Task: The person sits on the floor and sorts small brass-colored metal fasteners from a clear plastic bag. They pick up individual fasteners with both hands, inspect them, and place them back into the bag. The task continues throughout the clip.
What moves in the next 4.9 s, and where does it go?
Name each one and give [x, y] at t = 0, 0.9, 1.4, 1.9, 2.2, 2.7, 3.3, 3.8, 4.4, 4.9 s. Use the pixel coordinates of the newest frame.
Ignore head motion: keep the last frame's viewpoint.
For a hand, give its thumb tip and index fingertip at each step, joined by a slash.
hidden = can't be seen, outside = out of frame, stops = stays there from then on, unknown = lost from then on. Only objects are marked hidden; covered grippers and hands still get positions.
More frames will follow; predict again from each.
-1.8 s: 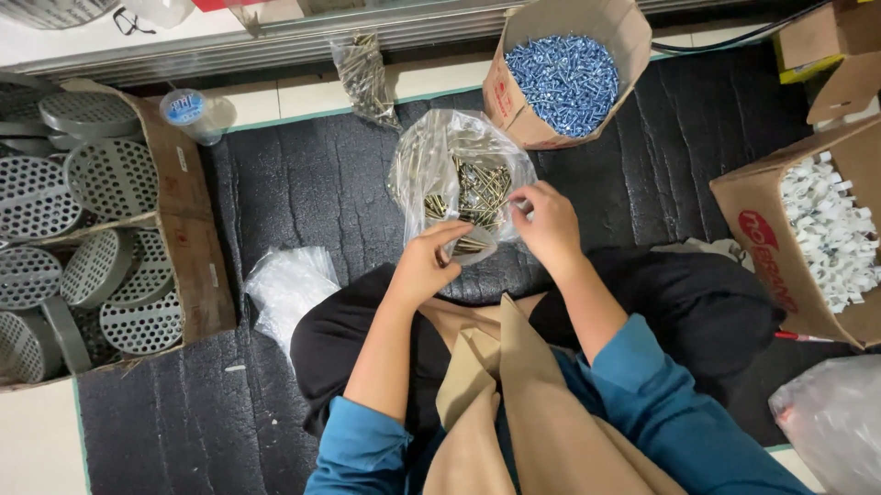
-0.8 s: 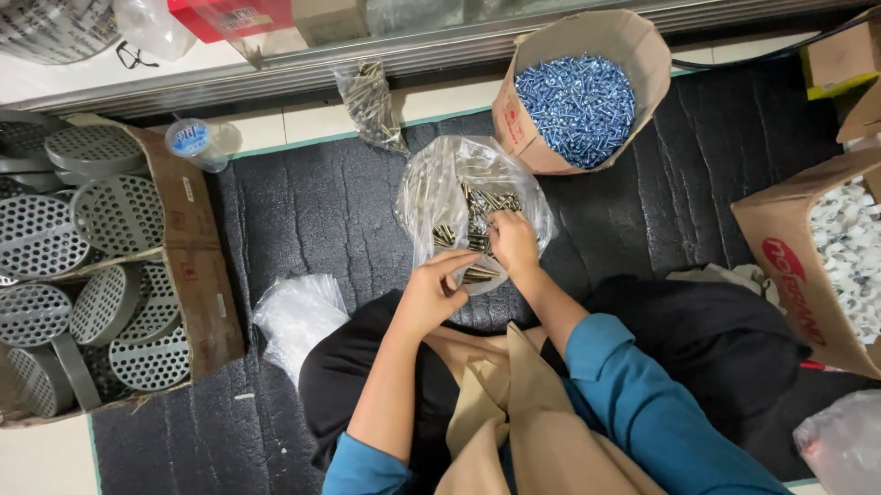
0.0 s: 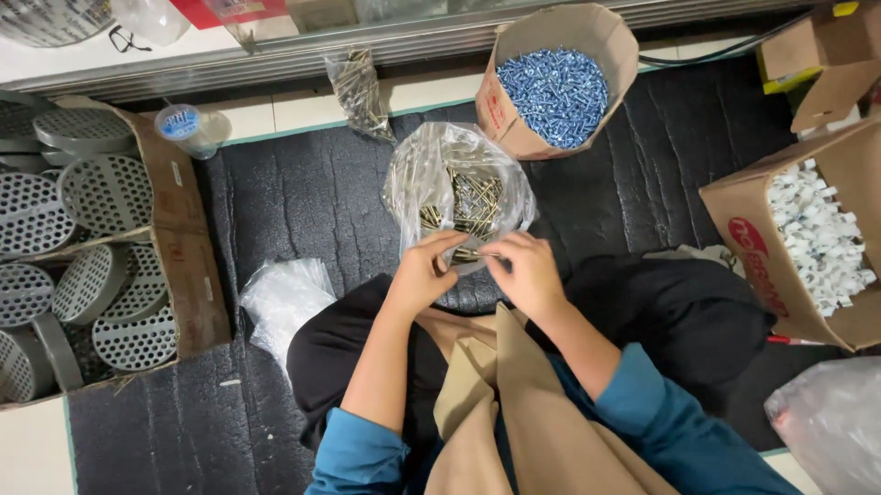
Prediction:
brass screw: hidden hidden hidden hidden hidden hidden [507, 237] [485, 259] hidden hidden
right hand: [485, 259]/[481, 255] [476, 259]/[477, 260] [478, 262]/[470, 254] [489, 204]/[483, 193] [481, 202]/[485, 204] [479, 207]/[480, 206] [492, 244]/[492, 232] [488, 266]/[483, 260] [469, 256]/[469, 250] [474, 263]/[474, 254]

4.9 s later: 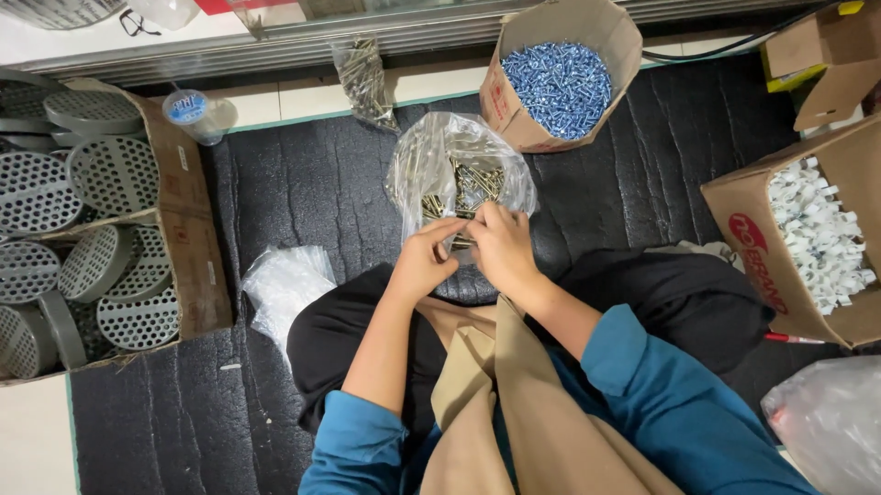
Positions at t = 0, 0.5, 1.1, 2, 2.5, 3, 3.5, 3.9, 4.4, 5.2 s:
brass screw: hidden hidden hidden hidden [482, 198] [475, 225] hidden hidden hidden hidden
right hand: [474, 249]/[474, 240] [493, 221]/[483, 210] [483, 200]/[475, 185] [482, 191]/[480, 190] [482, 201]/[486, 186] [476, 228]/[474, 217] [461, 240]/[459, 241] [466, 236]/[468, 237] [463, 234]/[476, 239] [464, 239]/[475, 246]

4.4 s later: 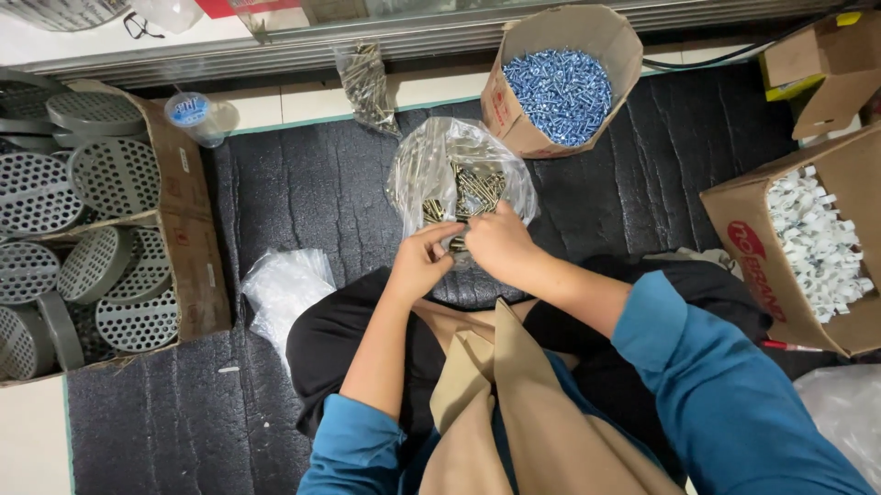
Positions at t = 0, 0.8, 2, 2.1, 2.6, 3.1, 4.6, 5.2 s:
right hand: [464, 238]/[477, 243] [465, 243]/[477, 250] [505, 193]/[502, 189] [501, 197]/[498, 191] [484, 197]/[486, 193] [479, 199]/[481, 185] [469, 255]/[483, 250] [494, 209]/[488, 200]

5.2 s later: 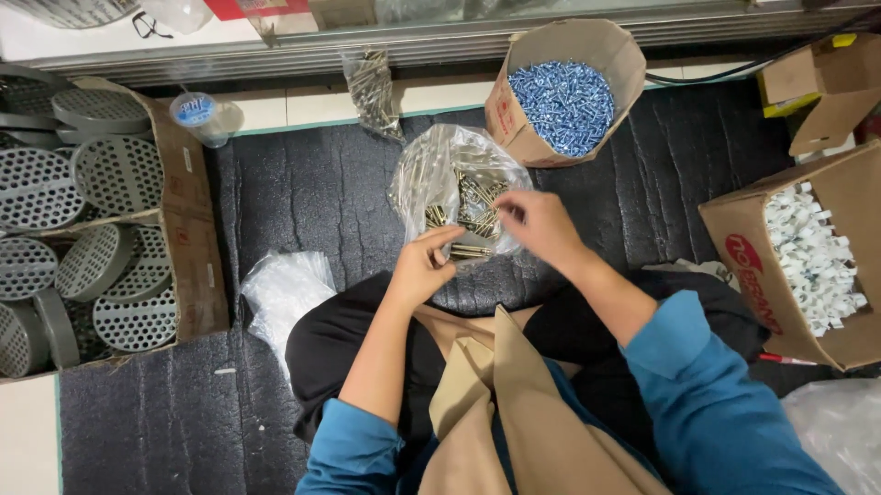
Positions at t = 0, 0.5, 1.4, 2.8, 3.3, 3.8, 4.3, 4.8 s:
right hand: [497, 219]/[491, 209] [487, 215]/[486, 201] [486, 195]/[487, 194] [476, 250]/[470, 247] [468, 245]/[473, 246] [460, 241]/[468, 241] [472, 244]/[469, 249] [498, 197]/[492, 192]

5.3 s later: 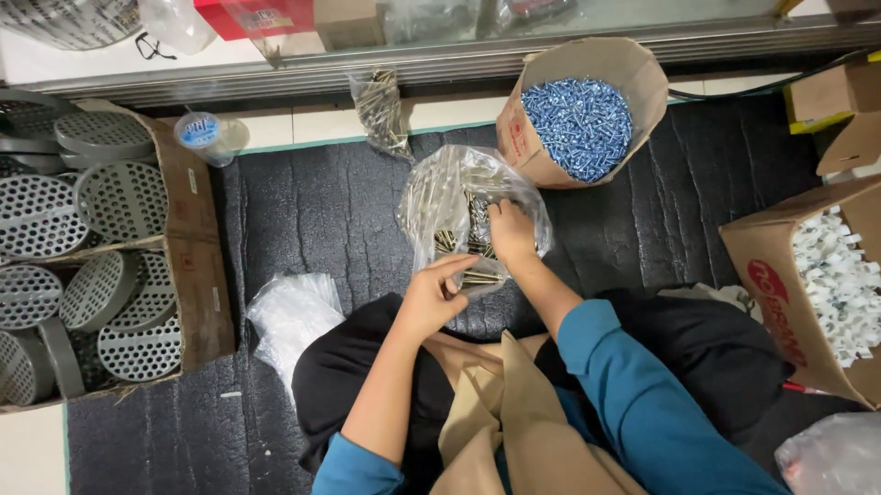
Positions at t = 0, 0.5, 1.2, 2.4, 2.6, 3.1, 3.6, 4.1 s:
brass screw: hidden hidden [521, 252] [484, 281] hidden hidden hidden hidden
left hand: [459, 298]/[477, 261] [457, 299]/[477, 261] [458, 299]/[474, 265] [458, 306]/[474, 270] [458, 305]/[475, 270] [457, 302]/[472, 268] [450, 284]/[454, 281] [456, 280]/[457, 278]
right hand: [496, 222]/[495, 216] [497, 220]/[494, 216] [526, 253]/[529, 240] [493, 284]/[491, 281] [494, 284]/[493, 281] [495, 287]/[501, 296] [493, 282]/[505, 278] [493, 297]/[499, 296]

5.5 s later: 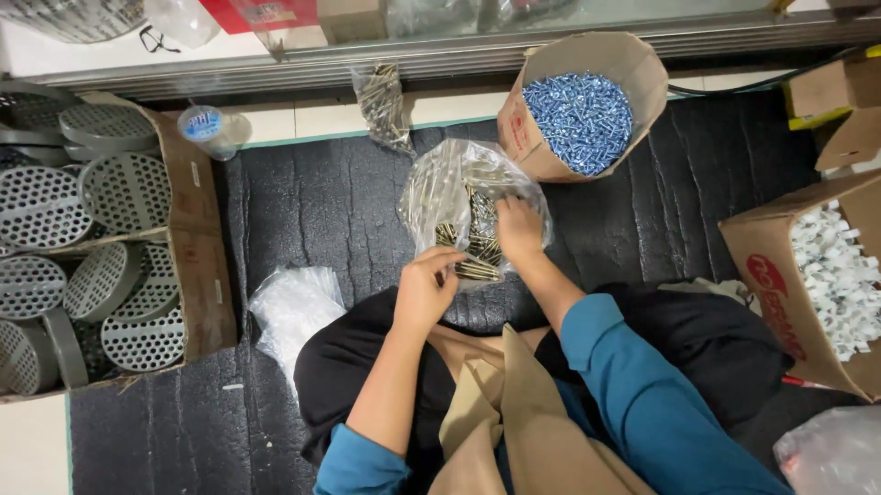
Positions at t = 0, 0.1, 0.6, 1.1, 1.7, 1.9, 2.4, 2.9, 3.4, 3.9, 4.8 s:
brass screw: hidden hidden [494, 209] [492, 271] hidden hidden hidden hidden hidden hidden hidden
right hand: [498, 221]/[500, 211] [502, 216]/[502, 209] [494, 214]/[494, 208] [495, 276]/[492, 263] [480, 283]/[486, 285] [484, 279]/[493, 284] [477, 260]/[488, 275] [484, 266]/[494, 275] [514, 258]/[498, 262] [501, 216]/[495, 213] [519, 220]/[523, 206]

